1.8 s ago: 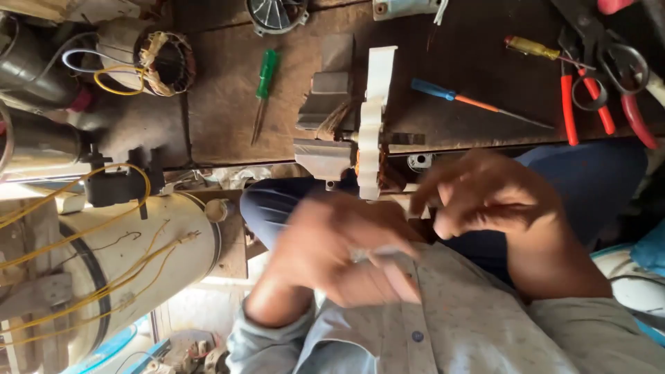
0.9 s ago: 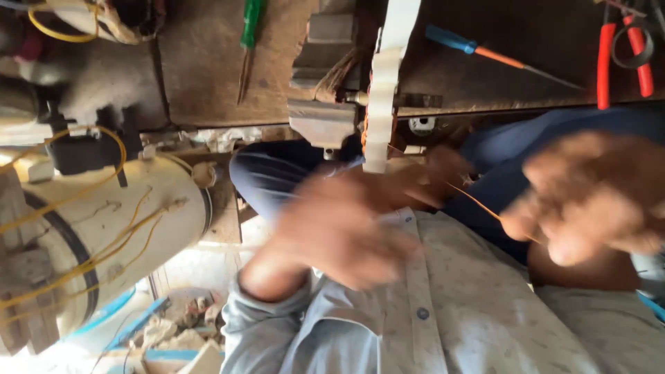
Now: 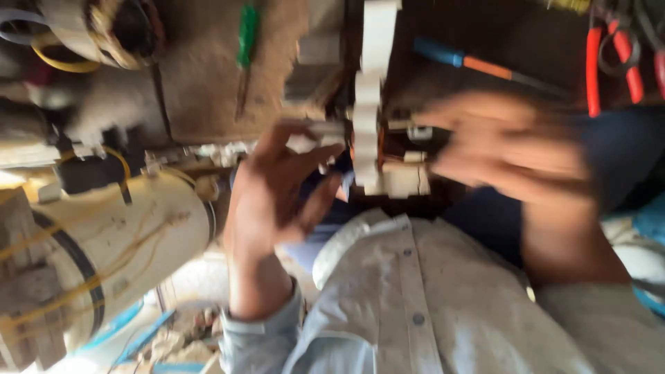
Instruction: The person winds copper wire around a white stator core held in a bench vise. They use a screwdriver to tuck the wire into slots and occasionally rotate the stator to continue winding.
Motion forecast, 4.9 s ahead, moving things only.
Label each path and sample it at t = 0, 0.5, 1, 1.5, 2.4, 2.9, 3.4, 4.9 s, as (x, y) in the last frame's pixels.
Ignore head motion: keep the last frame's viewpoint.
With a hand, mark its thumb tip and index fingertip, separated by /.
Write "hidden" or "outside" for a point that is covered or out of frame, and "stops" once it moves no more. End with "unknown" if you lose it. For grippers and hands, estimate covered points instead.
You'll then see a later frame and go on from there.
thin copper wire: (407, 163) (391, 160) (389, 137) (394, 147) (402, 164) (404, 170) (405, 169) (444, 175)
left hand: (322, 178)/(319, 144) (322, 160)/(325, 145) (329, 158)/(332, 150) (358, 165)/(358, 152) (427, 283)/(447, 257) (461, 296)/(479, 241) (465, 290)/(492, 248) (366, 197)/(364, 166)
right hand: (455, 182)/(435, 177) (453, 185)/(427, 153) (429, 170)/(422, 144) (448, 175)/(439, 165) (501, 203)/(483, 203) (507, 218)/(485, 214) (522, 201)/(508, 209) (519, 220)/(487, 220)

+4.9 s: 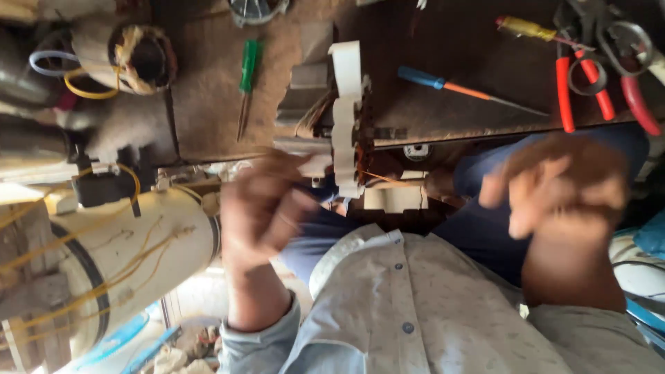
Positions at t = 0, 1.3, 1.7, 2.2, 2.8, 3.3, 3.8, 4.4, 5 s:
thin copper wire: (416, 186) hidden (444, 221) (431, 202) (451, 228) (432, 211) (426, 199) (448, 221) (375, 186)
left hand: (346, 207)/(345, 178) (419, 252)/(438, 210) (416, 270)/(402, 207) (378, 228)/(375, 200) (418, 275)/(431, 230) (403, 235)/(398, 187) (369, 224)/(362, 201) (411, 269)/(412, 237) (431, 289)/(454, 250)
right hand: (485, 228)/(456, 229) (459, 222)/(445, 224) (534, 242)/(512, 240) (498, 236)/(471, 238) (498, 231)/(488, 227) (515, 239)/(496, 245) (501, 242)/(488, 239) (499, 214)/(477, 215) (486, 219)/(460, 222)

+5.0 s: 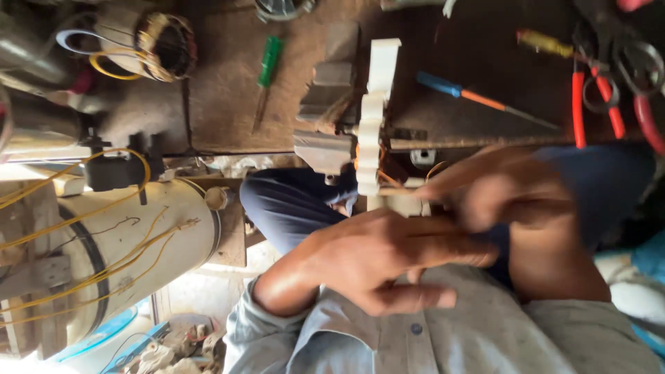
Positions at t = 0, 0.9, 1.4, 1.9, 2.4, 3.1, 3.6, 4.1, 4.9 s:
blue-handled screwdriver with orange shaft: (483, 100) (483, 100) (483, 100) (483, 100) (483, 100) (483, 100) (483, 100) (483, 100) (532, 72)
thin copper wire: (397, 184) (450, 189) (407, 178) (395, 182) (390, 179) (444, 206) (408, 174) hidden hidden
left hand: (455, 289)/(479, 251) (332, 184)/(344, 161) (328, 178)/(333, 160) (332, 171)/(333, 154) (325, 164)/(326, 157) (397, 203)/(400, 159) (358, 196)/(358, 161) (347, 165)/(352, 148) (350, 172)/(333, 128)
right hand: (506, 224)/(479, 226) (503, 224)/(483, 209) (457, 193)/(439, 182) (434, 189)/(423, 174) (440, 178)/(427, 171) (485, 210)/(484, 218) (490, 222)/(480, 222) (480, 159)/(470, 151) (540, 92)/(537, 82)

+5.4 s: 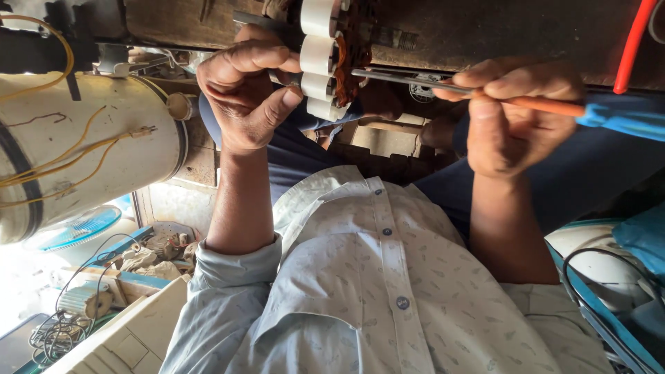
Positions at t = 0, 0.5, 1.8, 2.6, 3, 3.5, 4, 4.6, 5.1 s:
blue-handled screwdriver with orange shaft: (540, 104) (505, 110) hidden outside outside (659, 57) outside outside outside
left hand: (300, 96)/(283, 59) (304, 98)/(290, 65) (350, 93)/(334, 24) (325, 143)/(293, 20) (327, 141)/(309, 35) (335, 125)/(303, 6) (278, 123)/(318, 8) (388, 192)/(373, 146) (499, 249)/(519, 225)
right hand: (489, 92)/(503, 77) (446, 97)/(459, 83) (465, 43)/(464, 57) (625, 63)/outside (619, 40)/(664, 15) (545, 37)/(590, 15) outside (437, 74)/(449, 52) (437, 90)/(449, 83)

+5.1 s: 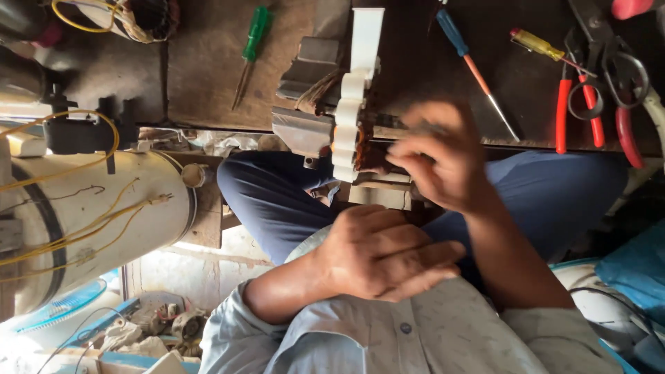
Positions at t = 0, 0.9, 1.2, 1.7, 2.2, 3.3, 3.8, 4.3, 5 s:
thin copper wire: hidden (472, 225) (374, 163) (505, 265) (490, 229) hidden hidden (370, 169) (364, 140)
left hand: (454, 266)/(459, 244) (436, 227)/(439, 188) (391, 259)/(381, 235) (429, 296)/(443, 283) (392, 262)/(398, 234) (406, 218)/(415, 185) (379, 265)/(389, 241) (429, 268)/(447, 232) (309, 150)/(308, 142)
right hand: (402, 159)/(409, 155) (523, 246)/(507, 245) (480, 214)/(447, 225) (528, 238)/(499, 243) (540, 249)/(512, 255) (473, 223)/(454, 217) (463, 229)/(442, 228) (469, 229)/(460, 221) (387, 157)/(383, 145)

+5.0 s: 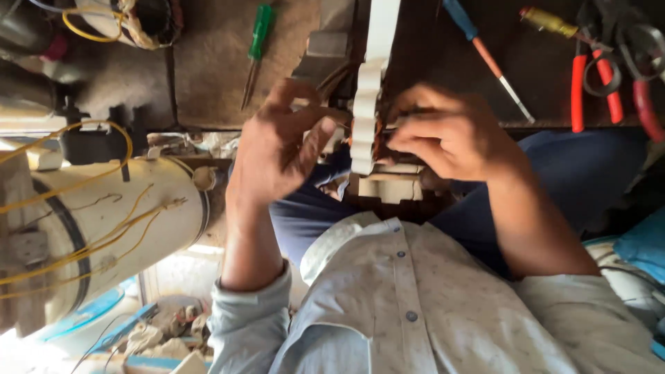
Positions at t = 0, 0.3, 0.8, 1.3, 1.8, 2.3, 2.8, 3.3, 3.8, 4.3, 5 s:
thin copper wire: (384, 130) (391, 157) (390, 158) (392, 161) (388, 156) (390, 159) (382, 156) (384, 151) (494, 201) (346, 174) hidden
left hand: (331, 143)/(330, 135) (440, 259)/(471, 232) (423, 273)/(441, 246) (437, 273)/(461, 238) (433, 283)/(481, 235) (428, 272)/(435, 248) (415, 257)/(426, 209) (398, 263)/(407, 236) (412, 237)/(428, 184) (339, 154)/(332, 137) (327, 137)/(330, 115)
right hand: (409, 145)/(405, 134) (494, 208)/(491, 195) (494, 208)/(486, 197) (510, 215)/(493, 208) (499, 196)/(483, 184) (541, 201)/(496, 191) (500, 188)/(471, 183) (531, 203)/(505, 183) (570, 213)/(529, 194) (428, 161)/(420, 154) (424, 156)/(419, 148)

